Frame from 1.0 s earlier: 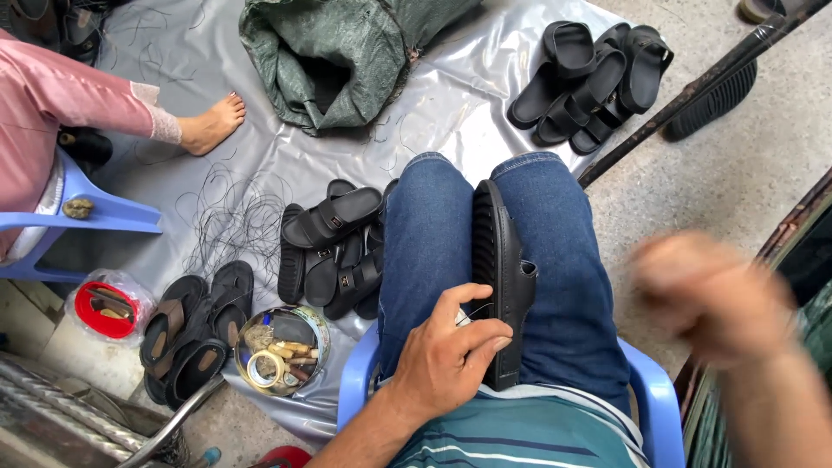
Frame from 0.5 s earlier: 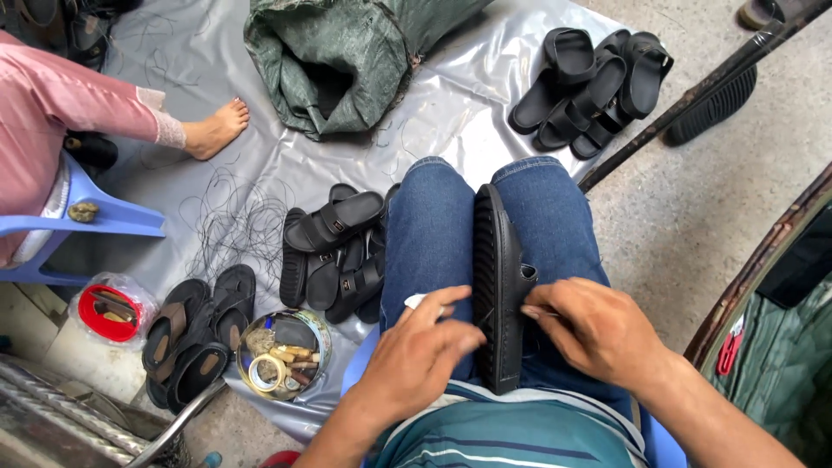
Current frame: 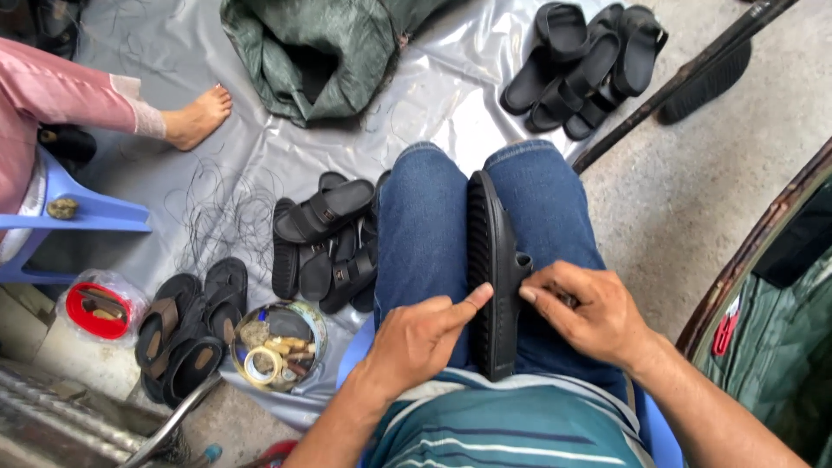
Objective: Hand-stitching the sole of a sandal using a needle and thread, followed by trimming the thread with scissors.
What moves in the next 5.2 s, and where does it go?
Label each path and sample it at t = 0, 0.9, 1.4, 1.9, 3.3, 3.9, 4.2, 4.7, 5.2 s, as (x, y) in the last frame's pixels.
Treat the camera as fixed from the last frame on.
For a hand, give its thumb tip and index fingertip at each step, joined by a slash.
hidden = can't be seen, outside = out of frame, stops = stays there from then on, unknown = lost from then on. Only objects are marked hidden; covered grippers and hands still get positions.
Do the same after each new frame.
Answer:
black stitching thread: hidden hidden hidden hidden (549, 276) (529, 303) hidden hidden hidden
left hand: (465, 326)/(488, 294) (502, 323)/(484, 294) (499, 323)/(486, 297) (502, 326)/(495, 304) (502, 324)/(513, 279) (518, 316)/(521, 310) (521, 332)/(518, 322) (476, 323)/(481, 280) (502, 365)/(488, 303)
right hand: (527, 294)/(528, 294) (555, 307)/(509, 282) (553, 308)/(507, 286) (542, 309)/(512, 290) (627, 316)/(571, 267) (553, 305)/(550, 300) (540, 319)/(549, 306) (578, 301)/(580, 260) (533, 285)/(517, 273)

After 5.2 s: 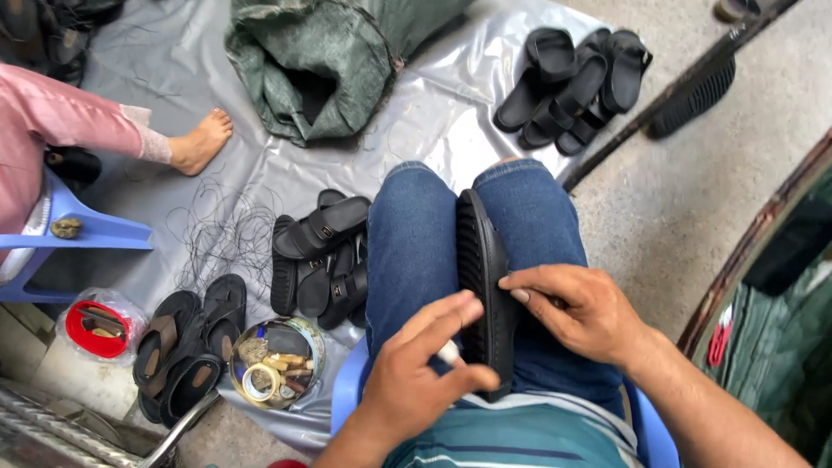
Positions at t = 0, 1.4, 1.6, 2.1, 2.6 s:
stitching awl needle: (551, 300) hidden hidden (487, 300) (486, 298)
left hand: (491, 373)/(476, 312) (490, 329)/(477, 307) (491, 328)/(486, 311) (492, 331)/(481, 315) (418, 350)/(424, 353)
right hand: (521, 294)/(505, 283) (545, 320)/(500, 294) (538, 329)/(507, 294) (521, 312)/(502, 298) (529, 323)/(504, 298)

